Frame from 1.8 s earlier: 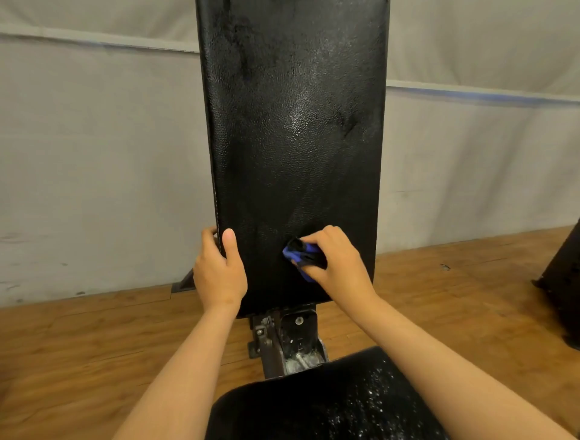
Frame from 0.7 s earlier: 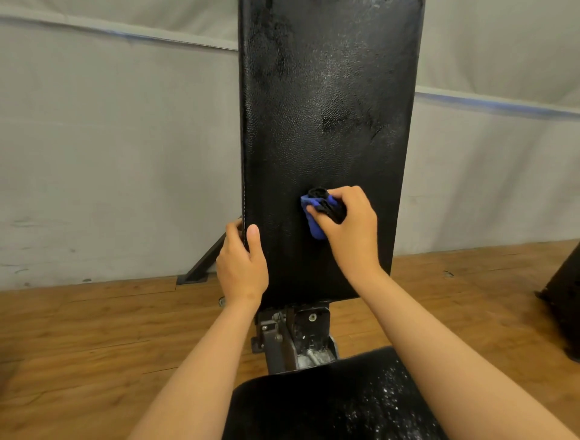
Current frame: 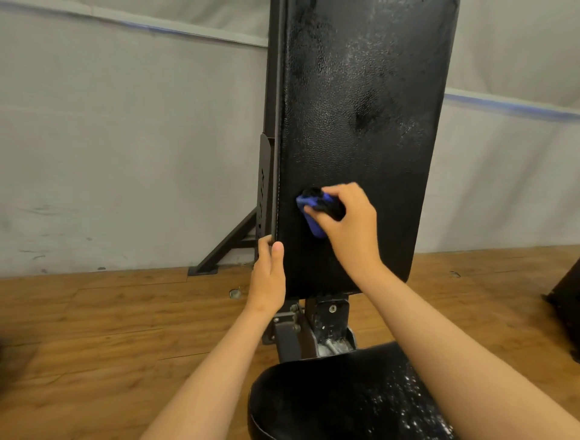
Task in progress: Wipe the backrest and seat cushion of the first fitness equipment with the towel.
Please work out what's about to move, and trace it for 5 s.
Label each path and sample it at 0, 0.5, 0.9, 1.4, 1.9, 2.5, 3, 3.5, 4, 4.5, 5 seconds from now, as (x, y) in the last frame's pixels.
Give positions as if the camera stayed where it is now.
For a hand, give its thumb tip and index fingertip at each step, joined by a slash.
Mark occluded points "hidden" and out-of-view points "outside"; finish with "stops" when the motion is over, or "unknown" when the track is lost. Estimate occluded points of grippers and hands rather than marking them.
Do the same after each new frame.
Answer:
blue and black towel: (318, 209) (298, 269) (297, 256) (346, 254) (393, 236) (397, 232) (357, 215) (386, 271) (419, 273) (367, 283) (310, 282)
left hand: (280, 238)/(280, 234) (276, 218)/(283, 228) (301, 198)/(271, 186) (310, 194)/(276, 189) (305, 198)/(278, 197) (295, 200)/(279, 200) (295, 200)/(279, 198) (293, 201)/(279, 198) (292, 201)/(277, 199) (293, 200)/(280, 199) (301, 201)/(281, 198)
right hand: (308, 211)/(318, 195) (288, 274)/(292, 256) (286, 253)/(302, 251) (336, 250)/(350, 250) (383, 231)/(394, 232) (388, 226)/(398, 225) (349, 211)/(360, 204) (375, 269)/(386, 266) (413, 266)/(422, 270) (357, 281)/(371, 276) (299, 279)/(313, 272)

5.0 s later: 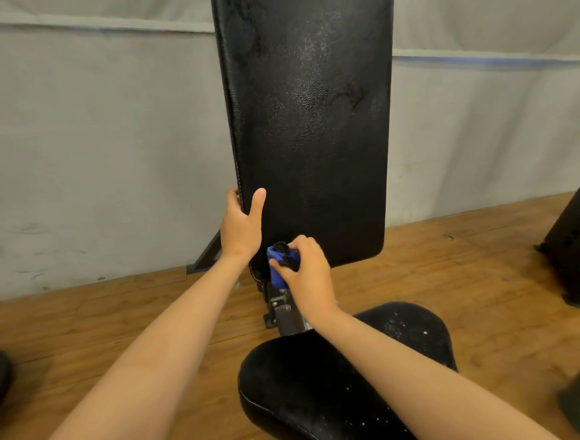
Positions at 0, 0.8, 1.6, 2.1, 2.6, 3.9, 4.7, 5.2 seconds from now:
blue and black towel: (283, 262) (337, 263) (307, 322) (239, 360) (269, 348) (341, 335) (406, 298) (422, 308)
left hand: (261, 185)/(247, 186) (259, 187)/(242, 184) (256, 347)/(251, 337) (274, 371)/(244, 355) (274, 371)/(246, 360) (265, 353)/(263, 343) (267, 355)/(272, 350) (266, 356)/(271, 351)
right hand: (272, 260)/(285, 252) (327, 265)/(341, 255) (293, 318)/(288, 309) (228, 369)/(221, 359) (259, 354)/(253, 340) (331, 343)/(324, 331) (396, 301)/(400, 296) (412, 309)/(408, 297)

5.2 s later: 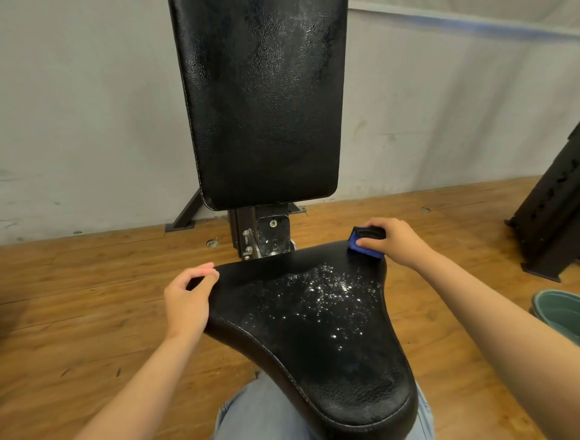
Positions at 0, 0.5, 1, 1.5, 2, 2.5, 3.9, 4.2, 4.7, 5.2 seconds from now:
blue and black towel: (367, 241) (374, 255) (391, 257) (383, 257) (384, 259) (369, 284) (339, 273) (336, 251) (327, 256) (297, 281)
right hand: (357, 242)/(355, 232) (364, 257)/(361, 246) (382, 254)/(381, 245) (371, 254)/(373, 247) (371, 257)/(374, 249) (357, 287)/(355, 278) (326, 276)/(326, 266) (326, 253)/(327, 244) (314, 259)/(314, 251) (283, 287)/(279, 278)

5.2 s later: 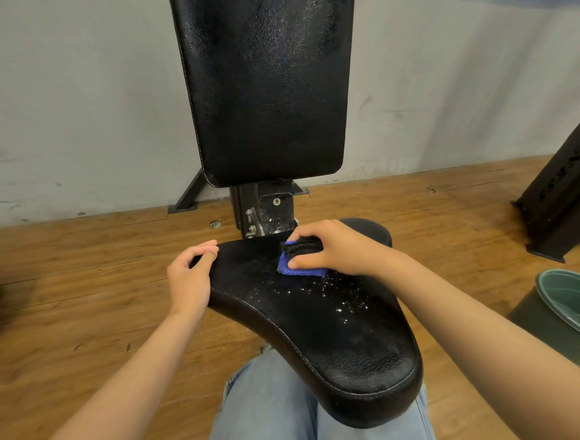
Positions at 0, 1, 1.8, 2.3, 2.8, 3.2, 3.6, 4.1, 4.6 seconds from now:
blue and black towel: (301, 257) (278, 240) (250, 255) (256, 262) (274, 281) (235, 273) (284, 299) (287, 265) (317, 239)
left hand: (212, 250)/(220, 246) (211, 249)/(220, 246) (209, 249)/(219, 246) (221, 265)/(228, 254) (208, 266)/(228, 258) (196, 263)/(222, 257) (234, 270)/(243, 259) (233, 274)/(242, 259) (231, 275)/(241, 260)
right hand: (286, 263)/(283, 254) (265, 246)/(267, 238) (236, 262)/(234, 251) (241, 272)/(236, 259) (256, 290)/(249, 279) (221, 284)/(215, 271) (269, 311)/(258, 299) (273, 277)/(265, 263) (304, 248)/(302, 238)

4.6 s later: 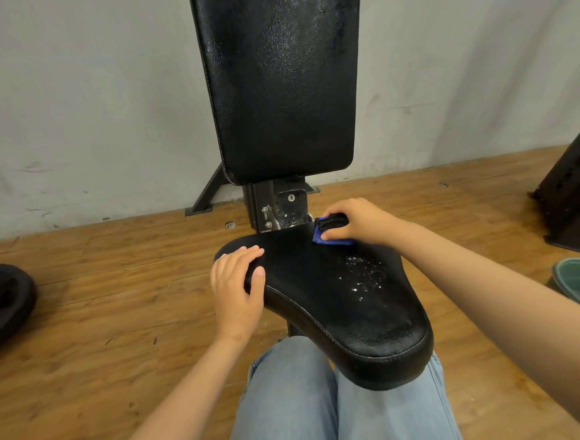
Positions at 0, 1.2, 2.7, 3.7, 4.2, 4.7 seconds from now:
blue and black towel: (333, 229) (368, 254) (377, 268) (405, 245) (433, 294) (439, 324)
left hand: (256, 262)/(263, 250) (255, 263)/(262, 250) (254, 264)/(260, 251) (302, 280)/(317, 267) stops
right hand: (320, 237)/(318, 229) (353, 263)/(350, 251) (357, 276)/(357, 264) (391, 243)/(393, 237) (422, 284)/(417, 279) (414, 315)/(423, 306)

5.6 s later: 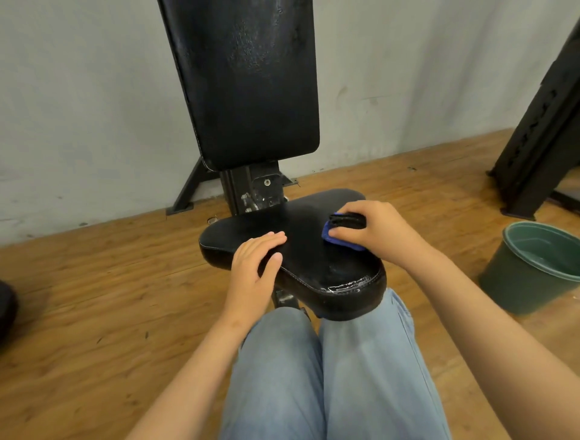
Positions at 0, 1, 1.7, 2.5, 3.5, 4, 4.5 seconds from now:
blue and black towel: (344, 230) (374, 204) (374, 217) (373, 214) (376, 242) (377, 242) (399, 272)
left hand: (277, 249)/(285, 233) (317, 222)/(330, 224) stops
right hand: (330, 232)/(332, 226) (376, 199)/(373, 197) (375, 218)/(374, 206) (373, 214)/(372, 201) (372, 241)/(371, 224) (374, 240)/(369, 224) (395, 268)/(387, 248)

